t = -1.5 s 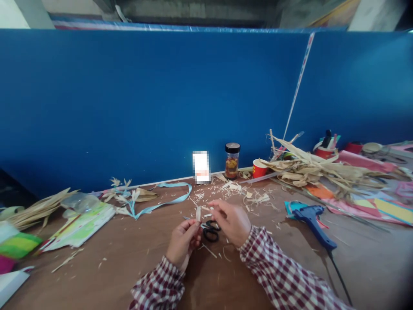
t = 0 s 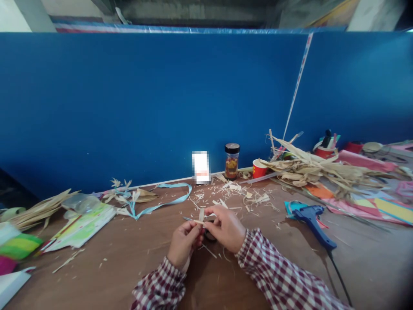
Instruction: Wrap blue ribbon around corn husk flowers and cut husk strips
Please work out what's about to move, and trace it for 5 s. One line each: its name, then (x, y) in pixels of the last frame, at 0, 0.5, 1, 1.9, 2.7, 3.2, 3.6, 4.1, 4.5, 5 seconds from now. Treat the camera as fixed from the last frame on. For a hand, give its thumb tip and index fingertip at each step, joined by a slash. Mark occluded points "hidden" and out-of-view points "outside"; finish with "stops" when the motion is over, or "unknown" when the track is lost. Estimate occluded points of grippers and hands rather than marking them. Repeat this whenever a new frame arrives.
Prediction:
thin wooden stick: (201, 222) (203, 222) (211, 213) (203, 222) (213, 208) (207, 218) (203, 213) (200, 223) (199, 220) (205, 208)
short corn husk strip: (201, 217) (205, 218) (207, 221) (208, 220) (210, 224) (205, 223) (193, 216) (203, 217) (203, 223) (195, 213)
left hand: (204, 224)/(203, 227) (206, 226)/(205, 231) (208, 229)/(205, 237) (207, 227)/(207, 235) (207, 229)/(207, 235) (207, 225)/(205, 225) (200, 220)/(197, 222) (204, 224)/(202, 228) (204, 225)/(203, 230) (198, 219)/(197, 221)
right hand: (206, 223)/(205, 215) (207, 222)/(206, 227) (216, 211)/(214, 216) (208, 223)/(205, 227) (214, 216)/(212, 213) (210, 223)/(207, 221) (215, 217)/(202, 210) (207, 224)/(205, 224) (208, 221)/(202, 222) (214, 211)/(211, 198)

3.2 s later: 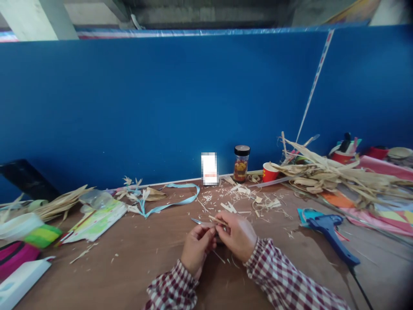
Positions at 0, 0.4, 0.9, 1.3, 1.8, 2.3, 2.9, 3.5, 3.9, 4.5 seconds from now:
thin wooden stick: (216, 220) (212, 215) (209, 225) (208, 222) (214, 210) (207, 224) (227, 201) (227, 204) (233, 198) (231, 197)
short corn husk strip: (214, 226) (202, 218) (212, 219) (212, 226) (204, 215) (210, 226) (215, 236) (164, 218) stops
left hand: (216, 228)/(214, 228) (209, 223)/(205, 224) (213, 227)/(210, 231) (213, 228)/(212, 233) (207, 221)/(206, 223) (214, 227)/(212, 232) (208, 240)/(209, 241) (160, 210)/(163, 206) (209, 212)/(212, 212) (218, 215)/(219, 217)
right hand: (219, 226)/(215, 224) (225, 220)/(211, 212) (216, 227)/(213, 227) (217, 224)/(210, 224) (224, 214)/(220, 200) (216, 224)/(212, 227) (234, 205)/(231, 203) (232, 207)/(229, 204) (239, 203)/(234, 198) (238, 203)/(233, 197)

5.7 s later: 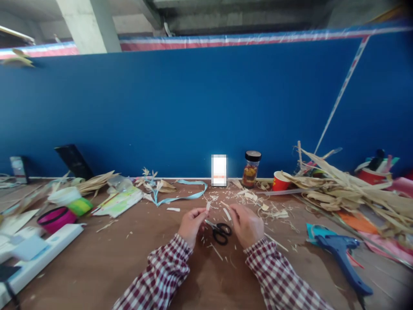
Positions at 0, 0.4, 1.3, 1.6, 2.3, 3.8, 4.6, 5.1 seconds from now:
thin wooden stick: (226, 206) (219, 211) (213, 217) (233, 202) (212, 219) (214, 221) (220, 214) (216, 216)
short corn husk strip: (208, 208) (210, 210) (215, 220) (214, 216) (215, 224) (218, 225) (215, 225) (213, 218)
left hand: (210, 212)/(210, 212) (213, 217)/(212, 214) (218, 224)/(218, 228) (216, 222)/(216, 223) (219, 225)/(219, 231) (220, 227)/(220, 234) (219, 226)/(217, 232) (215, 221)/(214, 221)
right hand: (233, 211)/(230, 208) (227, 215)/(223, 214) (223, 218)/(217, 218) (238, 206)/(234, 202) (219, 220)/(214, 221) (220, 221)/(219, 225) (223, 224)/(221, 221) (223, 219)/(216, 213)

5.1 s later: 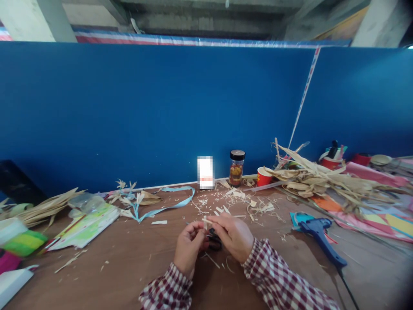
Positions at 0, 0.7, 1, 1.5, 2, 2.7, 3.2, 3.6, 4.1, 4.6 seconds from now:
thin wooden stick: (208, 221) (206, 228) (209, 224) (207, 222) (207, 224) (228, 202) (226, 206) (226, 206) (230, 200) (227, 200)
short corn husk strip: (205, 224) (209, 230) (211, 228) (207, 219) (211, 228) (208, 221) (159, 214) (164, 217) stops
left hand: (208, 227)/(206, 227) (213, 232)/(212, 234) (214, 234)/(212, 240) (208, 228)/(207, 230) (213, 231)/(213, 237) (208, 229)/(210, 231) (155, 216)/(160, 217) (154, 216)/(157, 217) (204, 210)/(206, 211) unknown
right hand: (215, 224)/(208, 218) (212, 228)/(209, 227) (216, 223)/(213, 226) (214, 224)/(212, 216) (213, 225)/(212, 230) (235, 204)/(231, 204) (231, 207)/(228, 207) (232, 208)/(228, 207) (237, 205)/(232, 201) (235, 205)/(230, 202)

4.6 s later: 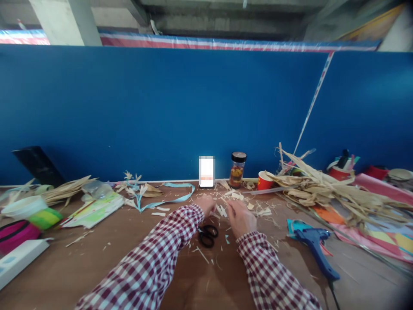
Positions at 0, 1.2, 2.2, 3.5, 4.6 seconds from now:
thin wooden stick: (223, 200) (198, 222) (214, 206) (197, 223) (200, 221)
short corn husk strip: hidden (199, 225) (195, 215) (201, 228) (194, 228)
right hand: (230, 205)/(226, 201) (205, 222)/(200, 224) (220, 208)/(217, 202) (202, 225)/(200, 229) (203, 227)/(202, 228)

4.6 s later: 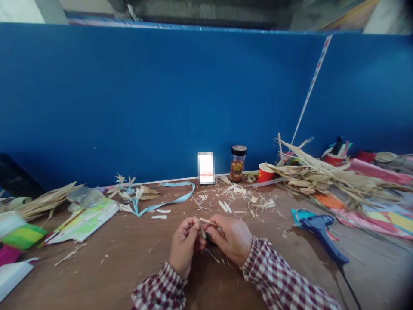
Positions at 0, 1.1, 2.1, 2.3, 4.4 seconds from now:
thin wooden stick: (206, 221) (203, 225) (206, 222) (206, 222) (231, 195)
short corn husk strip: (202, 231) (208, 228) (206, 219) (209, 227) (161, 211)
left hand: (201, 223)/(201, 224) (211, 231)/(210, 240) (206, 228)/(209, 234) (211, 232)/(213, 239) (219, 203)/(223, 203)
right hand: (211, 228)/(210, 229) (210, 226)/(205, 229) (213, 222)/(209, 220) (212, 223)/(211, 231) (238, 199)/(234, 196)

